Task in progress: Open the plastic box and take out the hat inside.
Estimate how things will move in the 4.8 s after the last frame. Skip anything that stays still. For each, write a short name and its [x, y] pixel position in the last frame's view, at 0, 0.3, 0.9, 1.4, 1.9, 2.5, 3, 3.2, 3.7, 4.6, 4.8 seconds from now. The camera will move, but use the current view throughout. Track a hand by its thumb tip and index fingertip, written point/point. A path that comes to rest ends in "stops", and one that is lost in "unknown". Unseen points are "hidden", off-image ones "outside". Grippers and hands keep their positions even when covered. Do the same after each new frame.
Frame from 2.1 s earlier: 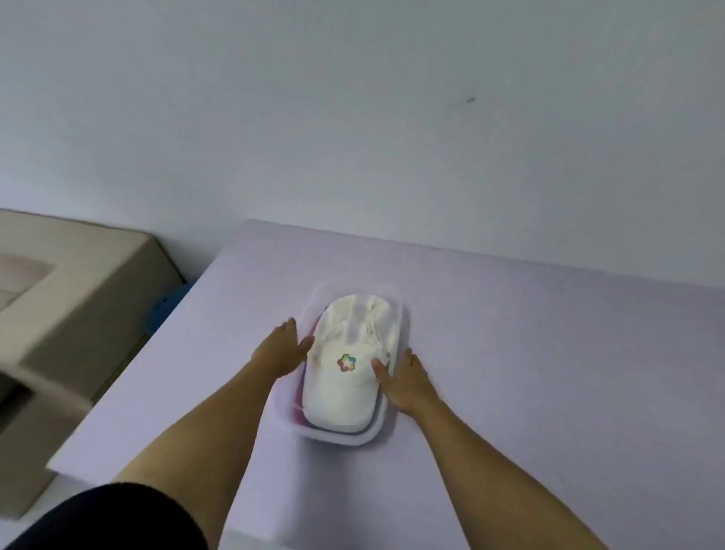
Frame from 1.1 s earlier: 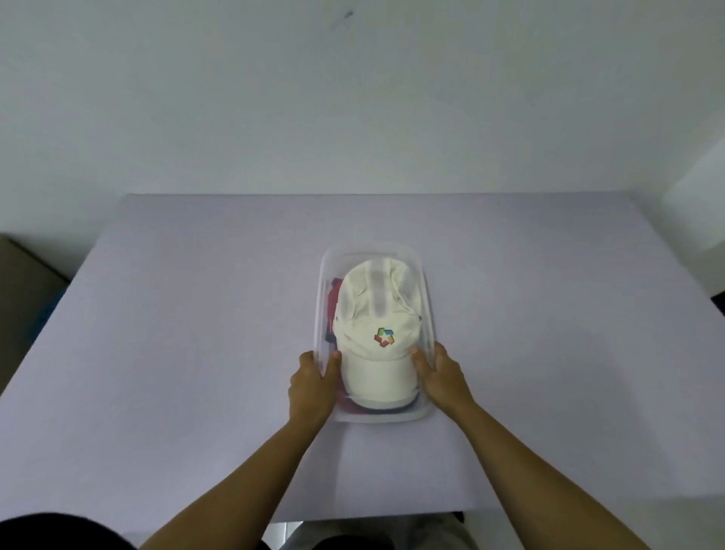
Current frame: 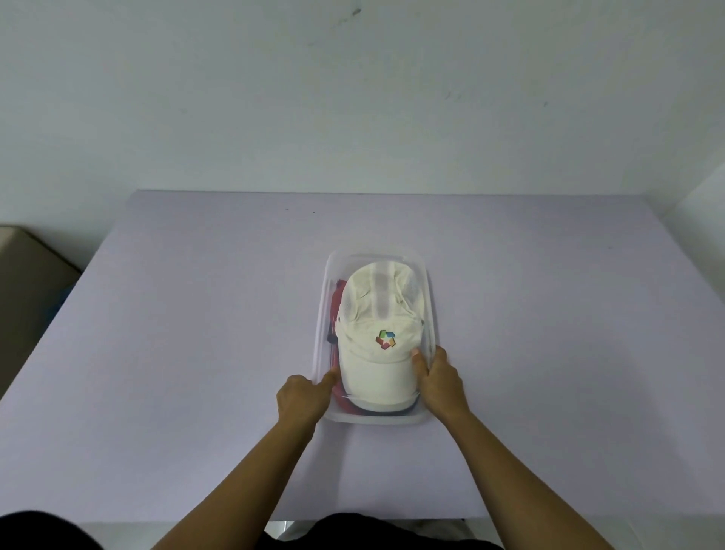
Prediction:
clear plastic lid: [376, 337] [376, 335] [343, 289] [265, 324] [276, 335] stops
white cap with colorful star logo: [382, 337] [382, 337] [382, 337] [382, 337] [382, 337] [380, 326] [378, 298] [401, 260] [481, 279] [468, 244] [468, 244]
red cap with black patch: [336, 314] [336, 314] [336, 314] [336, 314] [336, 314] [336, 314] [336, 314] [336, 314] [336, 314] [382, 320] [376, 321]
left hand: [333, 365]/[319, 392] [334, 361]/[322, 387] [293, 331]/[271, 331] [219, 353]/[200, 345] [237, 360]/[217, 363] [330, 334]/[314, 317] stops
right hand: [415, 349]/[432, 345] [417, 348]/[432, 346] [392, 323]/[401, 301] [420, 390]/[436, 344] [423, 388]/[435, 344] [386, 408]/[372, 330] [407, 337]/[384, 290] [446, 306]/[429, 254] [508, 337]/[484, 298] [394, 403]/[371, 326] [394, 396]/[372, 325]

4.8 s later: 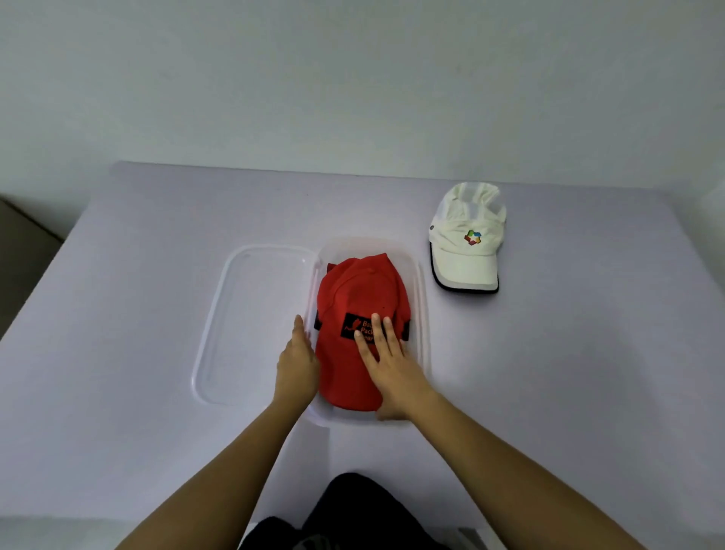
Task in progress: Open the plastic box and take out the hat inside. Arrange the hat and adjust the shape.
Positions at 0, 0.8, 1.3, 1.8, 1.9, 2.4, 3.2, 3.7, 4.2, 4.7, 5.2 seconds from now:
red cap with black patch: [361, 329] [367, 317] [453, 273] [563, 376] [570, 372] [609, 364] stops
dark gray cap with maroon brim: hidden [367, 360] [367, 360] [367, 360] [367, 360] [367, 360] [366, 342] [360, 332] [382, 298] [514, 322] [544, 348]
left hand: [310, 337]/[295, 316] [312, 329]/[308, 319] [398, 272]/[417, 278] [565, 382]/[523, 353] [582, 387]/[535, 353] [607, 392]/[580, 352] [345, 349]/[331, 333] [341, 355]/[338, 343] [339, 313]/[364, 313] [467, 321]/[493, 325] [509, 331]/[543, 338]
right hand: [380, 400]/[360, 326] [390, 366]/[375, 308] [493, 340]/[508, 287] [600, 441]/[623, 395] [609, 447]/[630, 394] [658, 446]/[676, 384] [393, 390]/[365, 333] [378, 384]/[366, 324] [407, 372]/[397, 305] [578, 339]/[545, 333] [629, 351]/[586, 343]

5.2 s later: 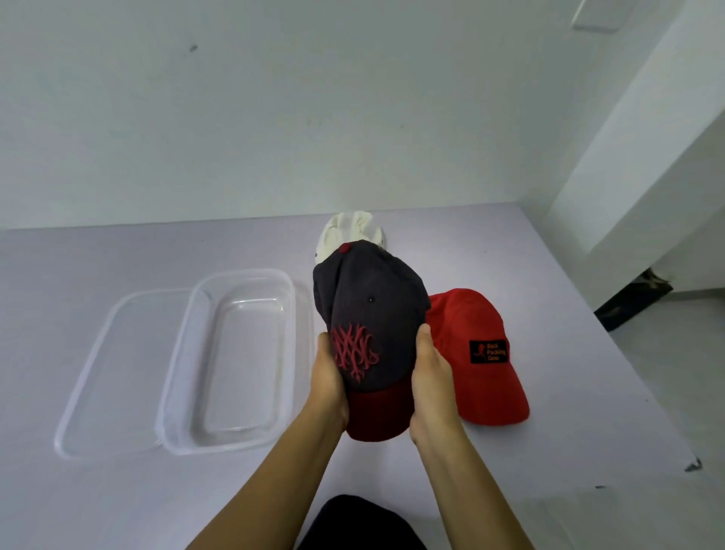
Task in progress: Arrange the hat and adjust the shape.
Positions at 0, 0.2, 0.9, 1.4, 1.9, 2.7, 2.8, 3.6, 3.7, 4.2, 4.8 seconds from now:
dark gray cap with maroon brim: [372, 340] [368, 353] [378, 337] [372, 341] [351, 316] [355, 317] [362, 328] [369, 350] [364, 355] [389, 381] [375, 393]
left hand: [332, 329]/[367, 331] [344, 335]/[378, 344] [339, 333]/[358, 330] [341, 346]/[361, 349] [312, 325]/[331, 322] [318, 336]/[343, 329] [322, 336]/[345, 329] [332, 286]/[353, 305] [332, 288]/[344, 307] [367, 283]/[372, 324] [341, 332]/[335, 352]
right hand: [416, 327]/[399, 329] [395, 333]/[376, 342] [429, 328]/[405, 335] [399, 339]/[374, 348] [418, 338]/[383, 338] [428, 332]/[386, 326] [429, 323]/[386, 322] [429, 319]/[411, 310] [429, 318]/[427, 307] [419, 333]/[405, 321] [389, 347]/[390, 344]

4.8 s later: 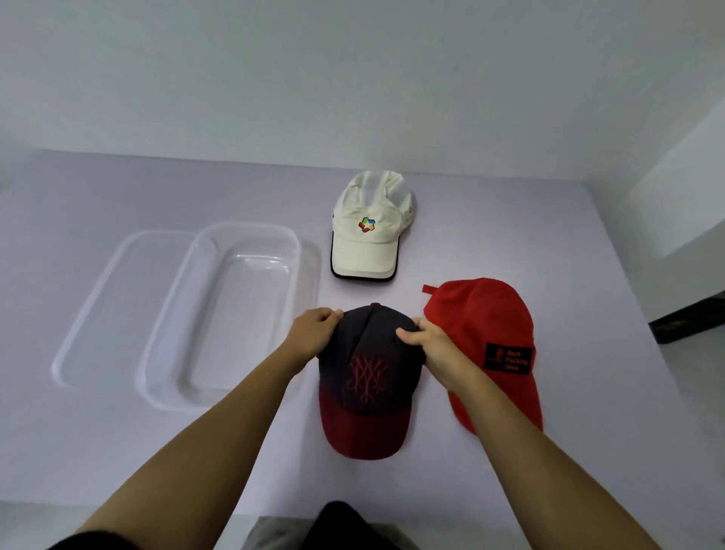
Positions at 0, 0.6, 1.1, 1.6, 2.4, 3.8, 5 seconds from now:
red cap with black patch: [489, 349] [489, 349] [489, 349] [489, 349] [489, 349] [470, 355] [498, 369]
dark gray cap with maroon brim: [368, 379] [359, 363] [361, 364] [355, 363] [358, 360] stops
left hand: [341, 308]/[329, 330] [346, 293]/[342, 314] [344, 299]/[338, 320] [340, 300]/[338, 319] [330, 296]/[325, 310] [452, 417]/[448, 370] [436, 366]/[420, 302]
right hand: [392, 334]/[393, 330] [382, 316]/[375, 321] [384, 309]/[384, 318] [383, 307]/[377, 316] [393, 307]/[392, 316] [490, 437]/[511, 403] [523, 444]/[545, 388]

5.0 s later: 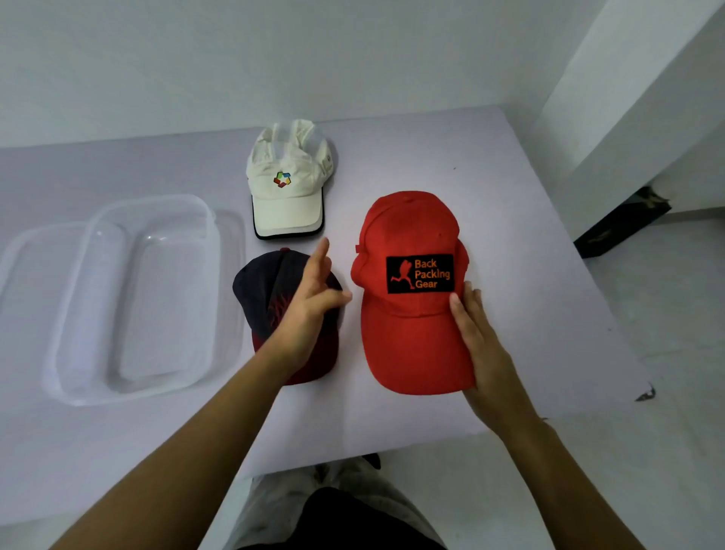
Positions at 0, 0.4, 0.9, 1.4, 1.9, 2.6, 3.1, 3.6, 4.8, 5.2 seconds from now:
white cap with colorful star logo: [287, 180] [287, 180] [287, 180] [287, 180] [287, 180] [287, 180] [287, 180] [287, 180] [285, 176] [280, 162]
red cap with black patch: [413, 289] [391, 318] [418, 319] [403, 298] [401, 297] [395, 290] [398, 299] [390, 292] stops
left hand: [349, 297]/[332, 240] [367, 247]/[380, 263] [393, 233]/[402, 257] [372, 239]/[368, 255] [396, 369]/[376, 319] [415, 329]/[373, 294] [409, 357]/[375, 303] [362, 254]/[364, 257] [271, 229]/[264, 183] [265, 201]/[263, 157]
right hand: [438, 350]/[451, 293] [439, 366]/[451, 301] [472, 233]/[431, 253] [427, 239]/[425, 256] [423, 356]/[445, 306] [414, 327]/[422, 294] [419, 346]/[429, 301] [443, 261]/[439, 255] [301, 227]/[309, 189] [290, 201]/[298, 161]

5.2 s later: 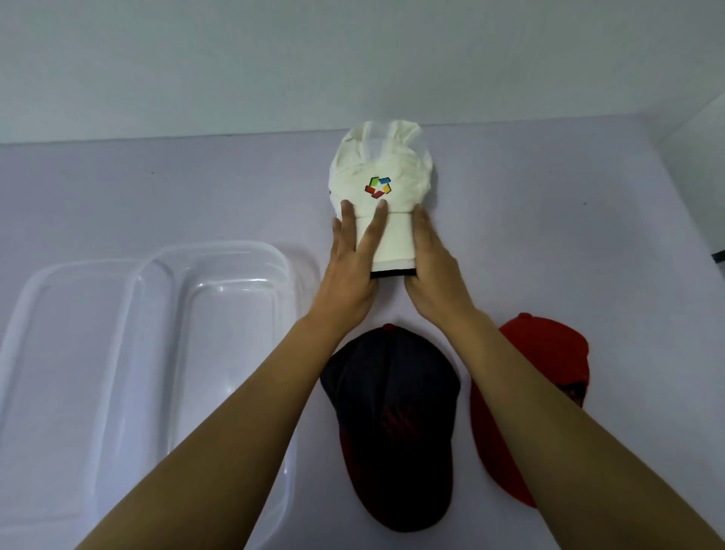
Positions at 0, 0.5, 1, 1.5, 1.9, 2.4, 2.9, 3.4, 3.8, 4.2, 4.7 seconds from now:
white cap with colorful star logo: [379, 195] [383, 191] [389, 208] [373, 234] [400, 223] [398, 251] [401, 239] [399, 238] [396, 236] [392, 242] [386, 242]
left hand: [369, 258]/[373, 199] [375, 247]/[346, 187] [333, 235]/[312, 155] [356, 170]/[362, 190] [391, 153]/[387, 159] [379, 197]/[363, 195] [373, 212]/[394, 230] [387, 198]/[383, 218] [374, 202]/[368, 225] [378, 221]/[350, 224] [368, 233]/[341, 236]
right hand: [400, 258]/[415, 203] [392, 257]/[411, 199] [419, 283]/[406, 219] [442, 279]/[416, 198] [407, 166]/[410, 183] [410, 213]/[430, 202] [410, 222]/[404, 220] [411, 219]/[431, 204] [424, 208]/[391, 231] [415, 245]/[432, 227] [421, 244]/[422, 225]

